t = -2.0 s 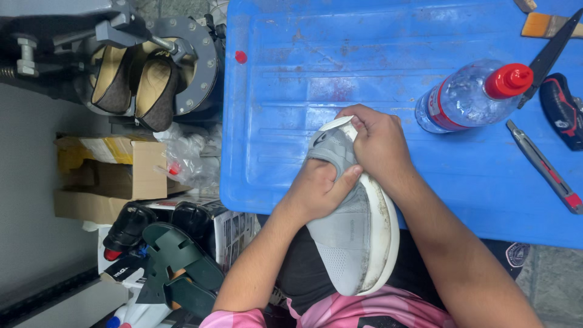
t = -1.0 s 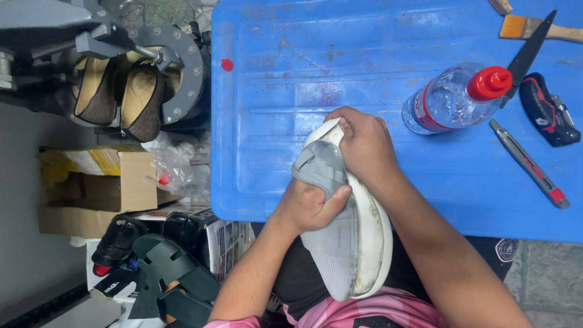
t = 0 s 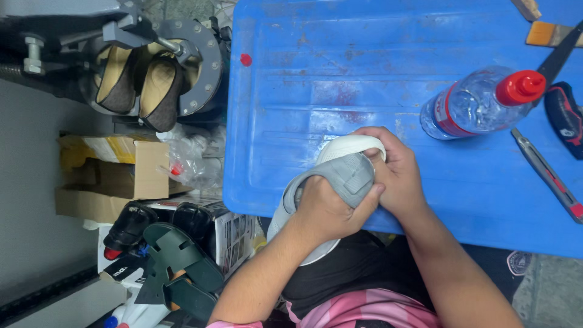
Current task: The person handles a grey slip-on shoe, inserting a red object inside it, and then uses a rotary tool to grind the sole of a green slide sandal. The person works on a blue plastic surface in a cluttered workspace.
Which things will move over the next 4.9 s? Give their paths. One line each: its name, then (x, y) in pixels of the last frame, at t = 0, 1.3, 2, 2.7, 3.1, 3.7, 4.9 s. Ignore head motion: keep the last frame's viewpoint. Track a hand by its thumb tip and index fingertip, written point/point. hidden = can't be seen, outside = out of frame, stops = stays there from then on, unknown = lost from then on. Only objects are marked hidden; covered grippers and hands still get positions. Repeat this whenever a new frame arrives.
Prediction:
grey slip-on shoe upper: (323, 182) (303, 173) (315, 135) (310, 119) (312, 117) (316, 117) (317, 116)
white rubber shoe sole: (342, 149) (376, 161) (380, 163) (345, 119) (346, 117) (352, 120) (352, 117)
clear plastic bottle with red nozzle and label: (478, 104) (478, 104) (478, 104) (478, 104) (476, 104) (466, 173) (439, 175)
left hand: (380, 189)/(372, 178) (380, 216)/(389, 196) (364, 226)/(359, 185) (354, 165)/(344, 164) (366, 167)/(348, 160) (366, 177)/(350, 178) (368, 174)/(358, 174)
right hand: (364, 144)/(353, 138) (399, 180)/(412, 146) (397, 184)/(411, 154) (377, 192)/(398, 151) (441, 132)/(505, 70) (454, 195)/(462, 137) (438, 193)/(430, 149)

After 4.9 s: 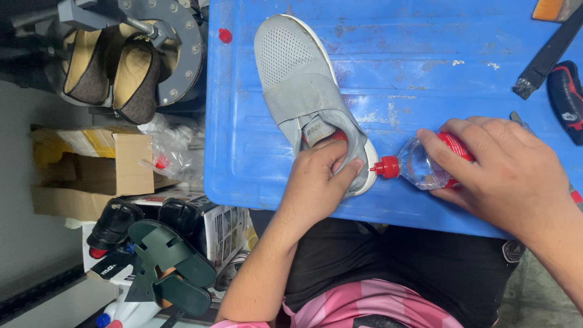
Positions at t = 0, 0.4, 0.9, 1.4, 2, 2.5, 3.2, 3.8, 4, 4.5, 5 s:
grey slip-on shoe upper: (305, 102) (305, 102) (308, 107) (298, 100) (275, 124) (268, 130) (298, 160) (248, 170) (269, 179) (303, 173) (297, 153)
white rubber shoe sole: (342, 102) (342, 102) (347, 113) (337, 101) (297, 102) (285, 103) (270, 159) (295, 183) (218, 175) stops
clear plastic bottle with red nozzle and label: (435, 161) (437, 164) (495, 89) (480, 85) stops
left hand: (361, 162)/(350, 163) (360, 162)/(350, 161) (366, 189)/(345, 169) (360, 166)/(350, 149) (353, 141)/(349, 141) (351, 141)/(346, 144) (375, 206)/(373, 212) (292, 223)/(291, 207) (317, 254)/(307, 206) (349, 223)/(340, 181) (350, 217)/(345, 187)
right hand: (435, 181)/(426, 134) (433, 182)/(426, 136) (454, 129)/(533, 70) (393, 187)/(424, 148) (364, 126)/(377, 95) (366, 112)/(356, 82) (357, 101)/(350, 81) (360, 181)/(362, 146) (385, 204)/(384, 162) (378, 219)/(377, 159) (375, 215)/(375, 154)

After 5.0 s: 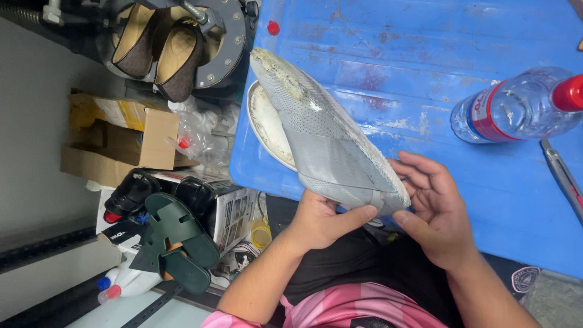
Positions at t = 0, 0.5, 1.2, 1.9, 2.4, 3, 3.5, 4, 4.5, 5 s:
grey slip-on shoe upper: (330, 141) (324, 140) (358, 121) (354, 125) (284, 152) (370, 76) (365, 84) (365, 84) (365, 84) (371, 161)
white rubber shoe sole: (271, 129) (271, 129) (271, 129) (271, 129) (271, 129) (320, 142) (363, 182) (405, 211) (293, 180) (320, 191)
left hand: (371, 213)/(371, 182) (371, 209)/(375, 173) (340, 173)/(353, 156) (349, 179)/(356, 167) (370, 235)/(350, 148) (283, 112)/(259, 92) (310, 126)/(307, 105) (312, 142)/(330, 141) (225, 173)/(286, 126) (263, 157)/(314, 123)
right hand: (397, 214)/(404, 155) (388, 204)/(399, 142) (372, 202)/(425, 112) (357, 203)/(418, 112) (357, 211)/(360, 152) (401, 147)/(429, 128) (421, 233)/(425, 181) (479, 236)/(462, 196) (405, 173)/(437, 147) (430, 218)/(461, 219)

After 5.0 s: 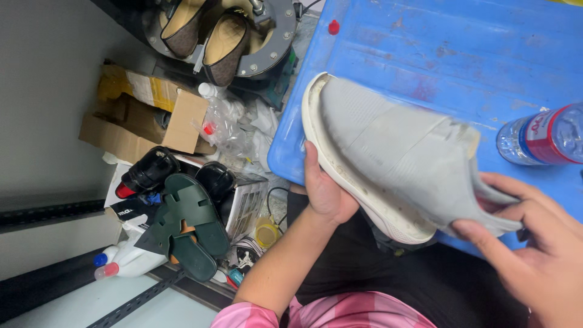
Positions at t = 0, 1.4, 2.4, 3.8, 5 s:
grey slip-on shoe upper: (410, 159) outside outside outside hidden
white rubber shoe sole: (355, 182) outside outside hidden hidden
clear plastic bottle with red nozzle and label: (547, 136) (547, 136) outside outside (400, 93)
small red nozzle cap: (333, 27) (333, 27) (333, 27) (333, 27) (448, 59)
left hand: (302, 144)/(351, 120) outside outside outside (415, 123)/(400, 56)
right hand: (460, 221)/(490, 225) outside outside outside (457, 68)/(454, 40)

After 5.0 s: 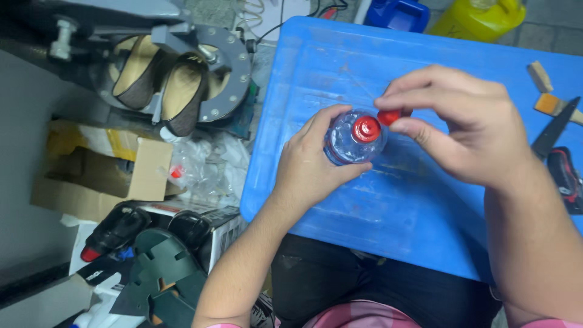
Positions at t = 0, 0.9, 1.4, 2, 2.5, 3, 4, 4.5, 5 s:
clear plastic bottle with red nozzle and label: (353, 138) (559, 159) outside outside hidden hidden hidden hidden hidden
small red nozzle cap: (388, 117) (554, 148) outside hidden hidden hidden hidden hidden hidden
teal and black rotary tool: hidden hidden hidden hidden hidden outside outside (206, 327) outside
left hand: (371, 167)/(347, 108) (501, 191)/(516, 118) outside outside (262, 199)/(265, 193) (169, 265)/(149, 259) (253, 309)/(258, 302) (216, 300)/(203, 314) (248, 327)/(250, 302)
right hand: (397, 127)/(389, 105) (525, 161)/(581, 145) outside outside (458, 242)/(463, 242) (285, 292)/(268, 269) (311, 273)/(301, 261) (314, 259)/(310, 251) (318, 273)/(310, 267)

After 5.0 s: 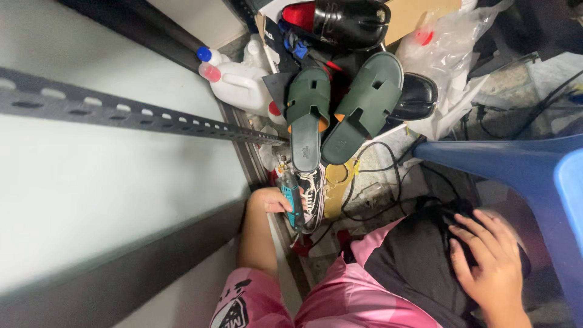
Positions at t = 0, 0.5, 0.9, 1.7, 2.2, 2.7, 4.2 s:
teal and black rotary tool: (291, 193) (373, 240) hidden hidden hidden hidden outside
left hand: (298, 208)/(312, 194) (347, 261)/(365, 248) outside outside outside outside (406, 112)/(387, 68)
right hand: (454, 239)/(455, 227) outside outside outside outside outside outside

